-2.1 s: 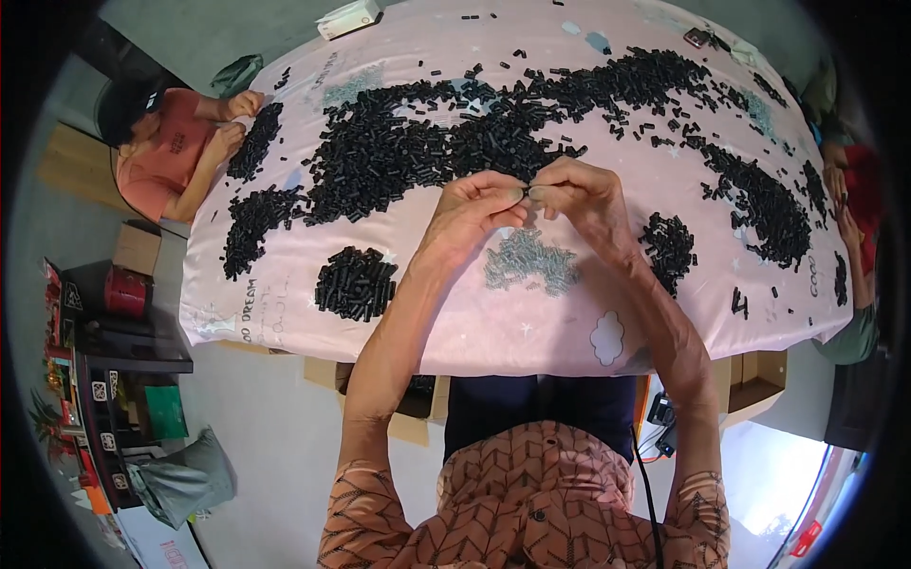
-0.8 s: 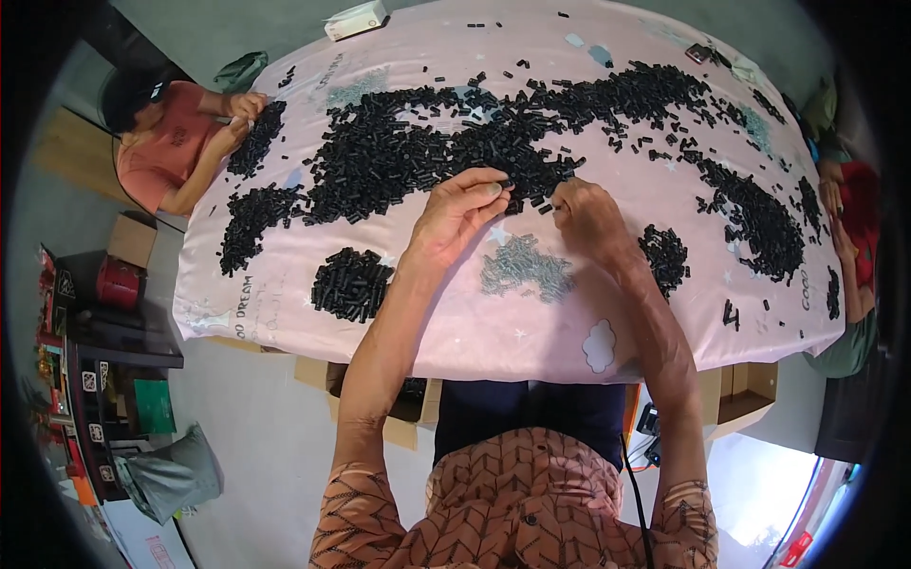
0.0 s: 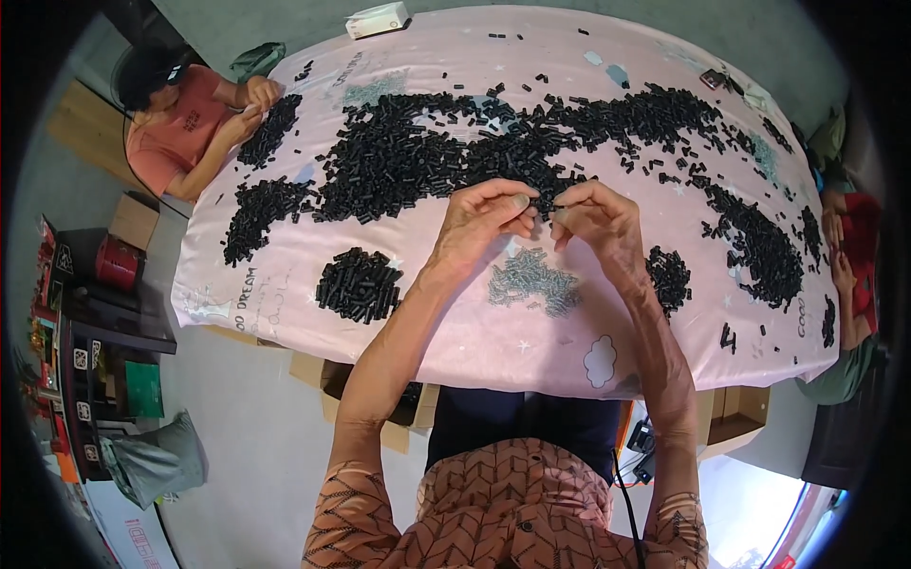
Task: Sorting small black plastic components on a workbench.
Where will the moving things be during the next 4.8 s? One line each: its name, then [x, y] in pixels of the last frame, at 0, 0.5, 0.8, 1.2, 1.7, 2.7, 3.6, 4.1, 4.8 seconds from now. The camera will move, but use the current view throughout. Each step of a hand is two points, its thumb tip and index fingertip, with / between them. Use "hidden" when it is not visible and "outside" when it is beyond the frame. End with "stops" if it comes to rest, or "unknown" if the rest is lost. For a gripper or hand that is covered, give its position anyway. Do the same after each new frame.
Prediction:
small black plastic piece: [532, 201] [538, 207] [539, 208] [542, 213] [541, 215] [533, 217] [534, 236] [533, 236] [537, 244]
small black plastic piece: [552, 208] [548, 209] [549, 210] [552, 215] [550, 218] [541, 219] [541, 245] [538, 246] [535, 257]
left hand: [523, 202]/[533, 193] [531, 214]/[540, 201] [533, 218]/[539, 202] [535, 219]/[543, 206] [531, 222]/[541, 209] [524, 219]/[535, 210] [527, 238]/[539, 225] [524, 238]/[539, 224] [528, 249]/[531, 217]
right hand: [566, 215]/[560, 206] [557, 222]/[555, 206] [559, 223]/[556, 207] [560, 224]/[559, 212] [560, 228]/[557, 216] [550, 230]/[547, 221] [537, 261]/[548, 241] [528, 267]/[555, 242] [523, 275]/[532, 219]

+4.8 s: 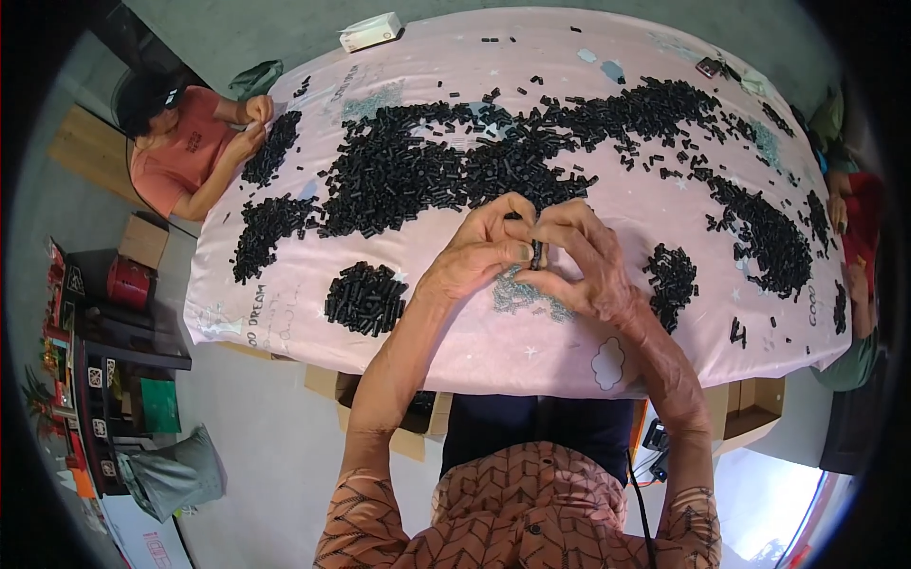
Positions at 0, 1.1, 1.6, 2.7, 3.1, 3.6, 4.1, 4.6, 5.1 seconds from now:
small black plastic piece: [537, 250] [545, 252] [532, 213] [480, 222] hidden hidden hidden hidden hidden
small black plastic piece: [535, 263] [555, 258] hidden hidden hidden hidden hidden hidden hidden
left hand: [528, 255]/[529, 223] [524, 229]/[541, 219] [515, 218]/[521, 200] [473, 231]/[478, 221] [383, 276]/[383, 266] [464, 245]/[471, 237] [498, 193]/[508, 187] [552, 231]/[557, 223] [545, 227]/[554, 220]
right hand: [524, 281]/[529, 226] [530, 267]/[545, 241] [539, 246]/[547, 221] [562, 271]/[564, 270] [578, 234]/[575, 234] [574, 240]/[570, 239] [581, 229]/[582, 234] [589, 231]/[589, 232] [584, 213]/[580, 210]

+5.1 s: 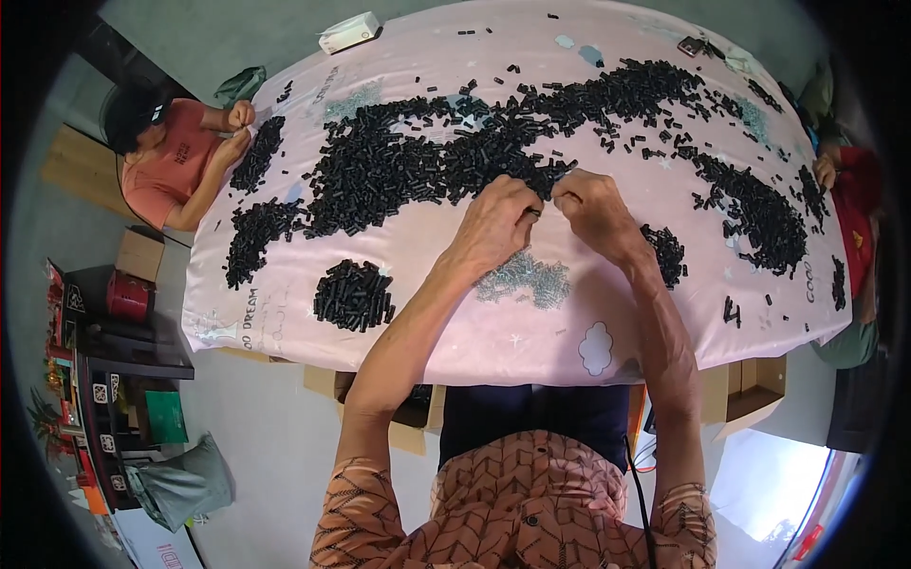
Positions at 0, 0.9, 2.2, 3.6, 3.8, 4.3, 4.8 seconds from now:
small black plastic piece: [535, 212] [533, 196] [513, 164] [502, 171] [501, 170] [512, 175] [525, 180]
left hand: [526, 214]/[534, 207] [525, 204]/[531, 189] [500, 173]/[508, 155] [492, 176]/[498, 163] [491, 174]/[496, 161] [504, 180]/[509, 164] [517, 187]/[520, 172]
right hand: [563, 198]/[559, 195] [554, 194]/[551, 188] [554, 204]/[550, 195] [531, 222]/[529, 216] [534, 226]/[532, 222] [550, 194]/[543, 181] [552, 194]/[551, 180]

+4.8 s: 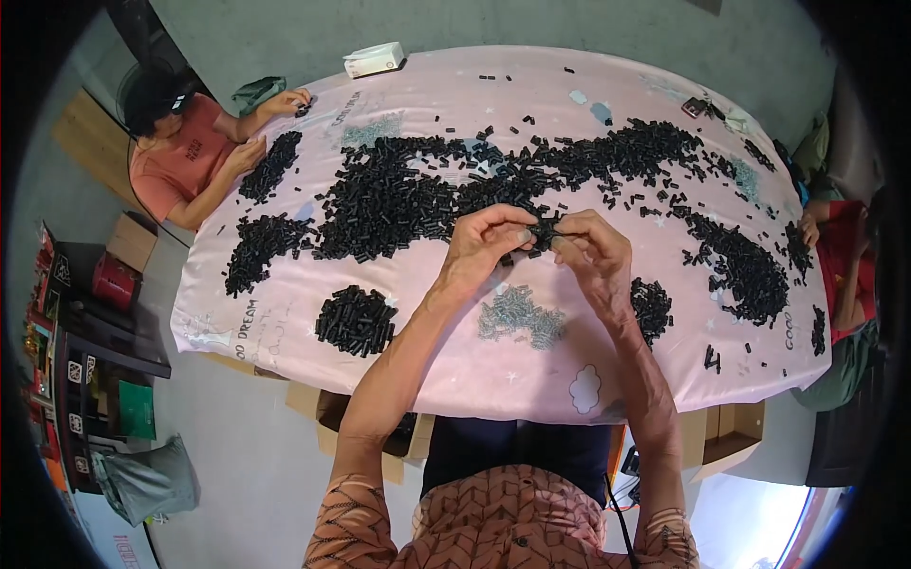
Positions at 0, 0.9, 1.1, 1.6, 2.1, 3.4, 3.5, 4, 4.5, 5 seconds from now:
small black plastic piece: [535, 229] [533, 238] [538, 237] [543, 235] [548, 235] [530, 247] [530, 247] [530, 254] [528, 257] [526, 264]
small black plastic piece: [551, 230] [541, 241] [547, 240] [552, 237] [558, 239] [538, 249] [538, 249] [538, 258] [532, 266] [526, 276]
left hand: [527, 235]/[532, 222] [530, 242]/[536, 228] [533, 241]/[537, 231] [533, 240]/[538, 230] [534, 243]/[538, 229] [523, 250]/[532, 244] [523, 249]/[531, 244] [518, 255]/[528, 250] [520, 260]/[533, 249] [520, 269]/[529, 235]
right hand: [558, 245]/[559, 231] [559, 245]/[556, 236] [558, 245]/[555, 236] [553, 248]/[555, 235] [562, 247]/[562, 233] [550, 260]/[546, 250] [548, 261]/[545, 249] [544, 267]/[546, 254] [529, 278]/[545, 264] [524, 290]/[534, 248]

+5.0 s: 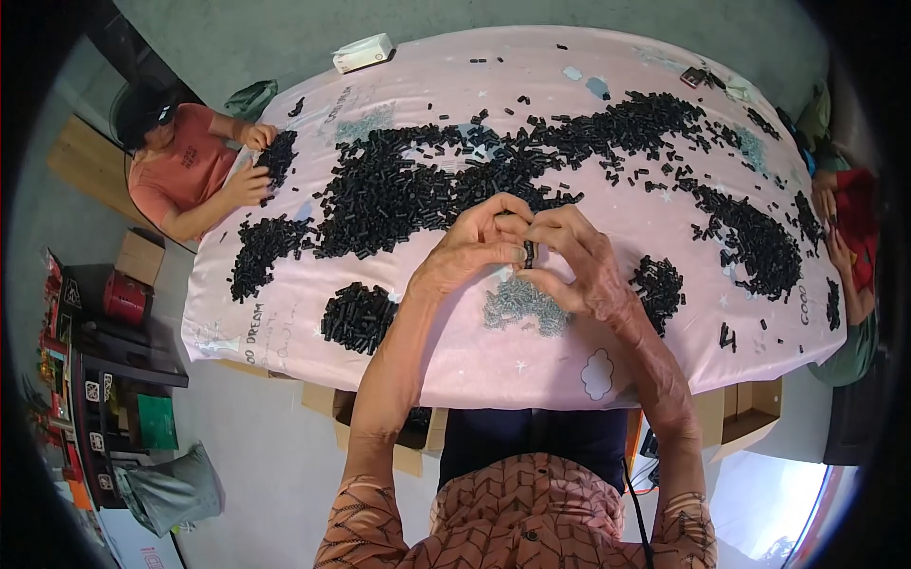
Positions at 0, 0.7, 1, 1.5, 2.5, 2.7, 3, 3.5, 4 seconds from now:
left hand: [522, 254]/[529, 218] [520, 256]/[533, 221] [517, 261]/[531, 224] [520, 260]/[534, 221] [528, 259]/[542, 225] [525, 249]/[541, 222] [528, 253]/[544, 229] [530, 249]/[546, 232] [525, 250]/[539, 226]
right hand: [528, 275]/[534, 231] [525, 276]/[523, 232] [522, 279]/[524, 237] [523, 275]/[532, 239] [519, 276]/[538, 244] [519, 276]/[539, 245] [518, 281]/[537, 248] [519, 274]/[540, 258] [512, 285]/[526, 242]

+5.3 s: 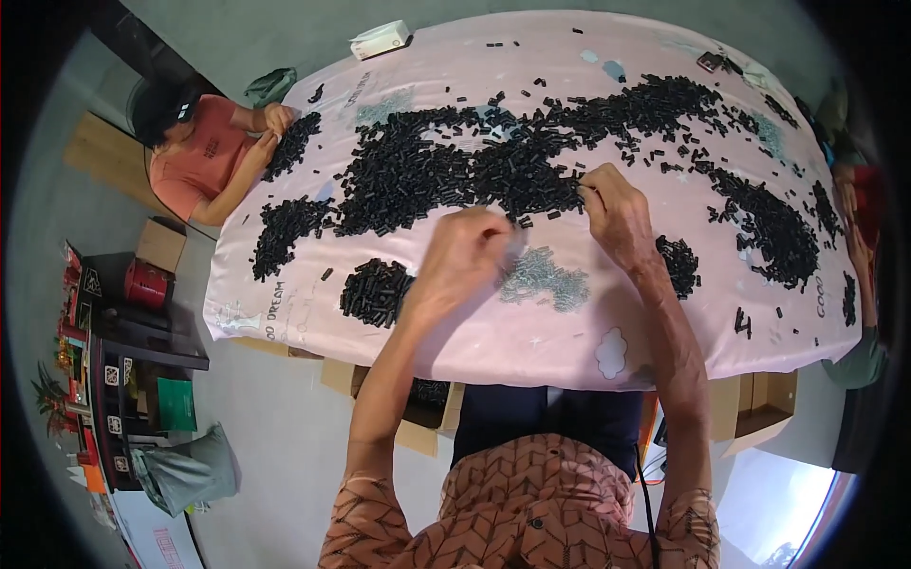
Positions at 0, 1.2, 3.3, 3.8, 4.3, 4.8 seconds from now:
small black plastic piece: hidden [506, 198] [533, 224] [538, 222] [541, 213] [542, 206]
tiny metal spring: hidden hidden [542, 226] [561, 204] stops
left hand: [497, 237]/[505, 233] [505, 204]/[511, 195] [540, 229]/[539, 218] [545, 235]/[545, 219] [540, 223]/[540, 209] [532, 212]/[535, 199]
right hand: [588, 189]/[590, 187] [560, 236]/[561, 240] [551, 224]/[550, 230] [572, 202]/[565, 201] stops

